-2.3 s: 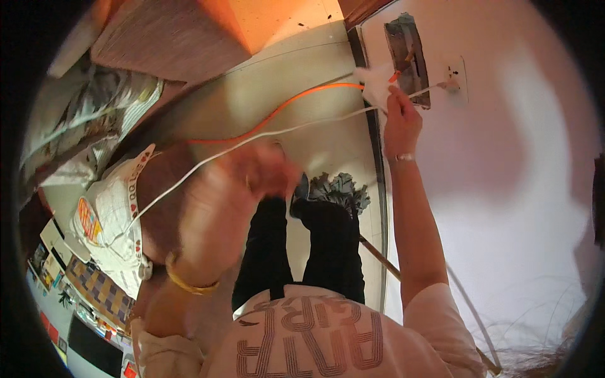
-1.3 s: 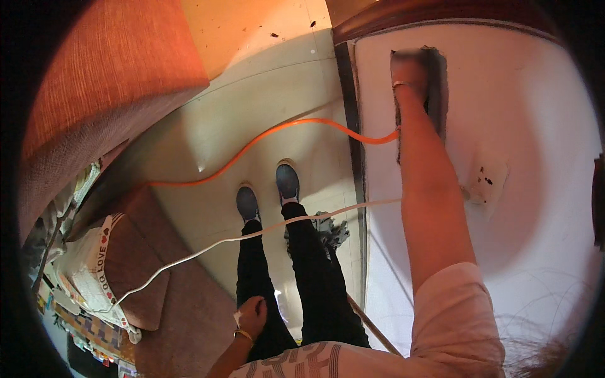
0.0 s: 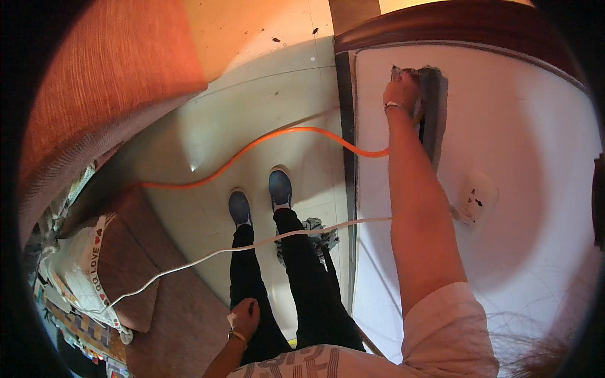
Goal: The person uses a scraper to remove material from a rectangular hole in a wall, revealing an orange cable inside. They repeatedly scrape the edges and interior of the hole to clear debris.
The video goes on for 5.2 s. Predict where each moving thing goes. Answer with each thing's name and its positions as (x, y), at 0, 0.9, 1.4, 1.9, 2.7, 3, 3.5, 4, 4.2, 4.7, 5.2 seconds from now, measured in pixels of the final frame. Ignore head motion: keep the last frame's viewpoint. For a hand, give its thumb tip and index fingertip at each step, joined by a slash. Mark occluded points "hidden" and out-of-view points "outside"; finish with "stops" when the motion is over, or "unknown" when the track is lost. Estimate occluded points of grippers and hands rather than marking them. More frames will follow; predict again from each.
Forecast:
crumpled white tissue: (396, 73) (398, 85) (396, 72) (400, 75) (395, 74) (400, 86) (395, 96) (393, 112) (390, 91) (392, 112) hidden
right hand: (399, 76)/(400, 70) (403, 92)/(402, 80) (398, 82)/(399, 76) (403, 80)/(405, 71) (396, 73)/(397, 73) (405, 88)/(403, 85) (402, 94)/(400, 96) (403, 103)/(399, 103) (400, 86)/(396, 84) (398, 115)/(397, 116) (405, 87)/(404, 89)

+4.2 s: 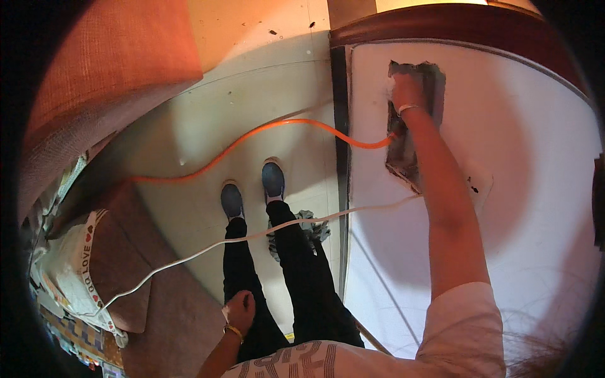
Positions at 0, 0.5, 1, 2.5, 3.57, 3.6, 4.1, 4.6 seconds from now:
crumpled white tissue: (389, 87) (390, 107) hidden (397, 85) (399, 99) (394, 99) (391, 86) (397, 101)
right hand: (399, 83)/(395, 81) (396, 110)/(394, 111) (403, 84)/(402, 86) (400, 92)/(400, 83) (400, 106)/(404, 101) (398, 108)/(403, 102) (391, 90)/(395, 87) (398, 94)/(401, 89)

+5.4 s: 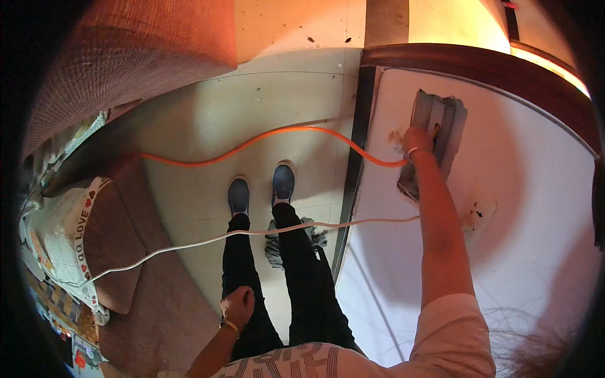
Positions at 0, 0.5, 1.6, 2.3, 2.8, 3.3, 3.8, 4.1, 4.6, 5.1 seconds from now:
crumpled white tissue: (396, 138) hidden (416, 133) (388, 235) (420, 168) (411, 162) (420, 166) (420, 161) (428, 137) (431, 148)
left hand: (252, 293)/(250, 291) (251, 292)/(248, 289) (251, 293)/(250, 291) (246, 276)/(243, 268) (253, 285)/(252, 278) (235, 283)/(235, 278) stops
right hand: (409, 128)/(412, 127) (416, 117)/(418, 111) (418, 125)/(419, 125) (382, 234)/(383, 228) (409, 170)/(415, 160) (405, 156)/(408, 151) (414, 172)/(416, 168) (411, 162)/(417, 159) (406, 151)/(417, 141) (403, 154)/(415, 149)

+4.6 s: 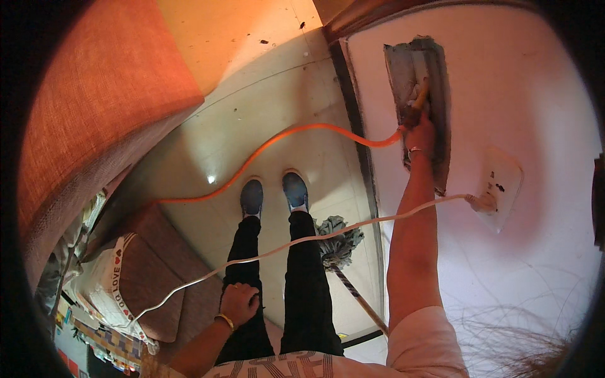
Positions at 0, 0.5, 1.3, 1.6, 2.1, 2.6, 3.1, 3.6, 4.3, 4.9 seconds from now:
crumpled white tissue: (415, 97) (419, 110) (425, 139) (425, 139) (420, 115) (424, 113) (423, 126) (418, 122) (419, 119) (412, 126)
left hand: (256, 299)/(256, 294) (257, 299)/(257, 294) (359, 177)/(362, 165) (403, 124)/(409, 108) (414, 153)/(419, 136) (410, 154)/(414, 149) (407, 162)/(409, 159) (413, 157)/(416, 156) (420, 155)/(422, 151) (411, 146)/(412, 138)
right hand: (405, 120)/(414, 105) (402, 125)/(413, 114) (288, 238)/(288, 230) (279, 234)/(279, 225) (271, 238)/(272, 226) (277, 238)/(277, 227) (274, 237)/(273, 226) (268, 238)/(267, 228) (268, 237)/(268, 232) (273, 234)/(274, 227)

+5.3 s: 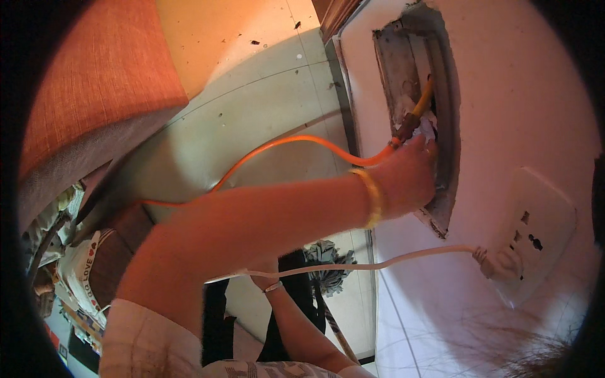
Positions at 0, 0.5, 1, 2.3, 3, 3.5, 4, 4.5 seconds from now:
crumpled white tissue: (424, 129) (417, 140) (417, 140) (424, 121) (426, 121) (421, 130) (415, 139) (422, 125)
left hand: (402, 180)/(410, 174) (380, 133)/(401, 131) (386, 147)/(405, 142) (217, 323)/(211, 304) (222, 318)/(220, 301) stops
right hand: (243, 252)/(246, 243) (243, 248)/(246, 238) (243, 248)/(246, 238) (402, 140)/(414, 122) (405, 141)/(427, 132) (400, 137)/(413, 126) (402, 134)/(407, 133) (411, 134)/(415, 132)

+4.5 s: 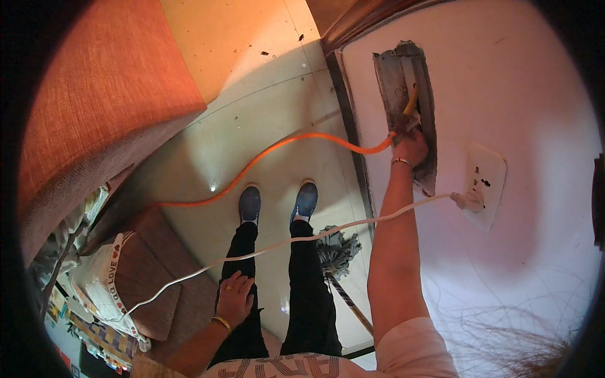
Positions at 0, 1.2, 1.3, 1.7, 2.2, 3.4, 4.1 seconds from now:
crumpled white tissue: (412, 121) (412, 130) (407, 134) (408, 130) hidden (405, 134) hidden
right hand: (403, 129)/(407, 127) (410, 140)/(410, 137) (405, 137)/(405, 131) (403, 138)/(405, 131) (408, 138)/(408, 131) (400, 132)/(411, 119) (404, 135)/(411, 118)

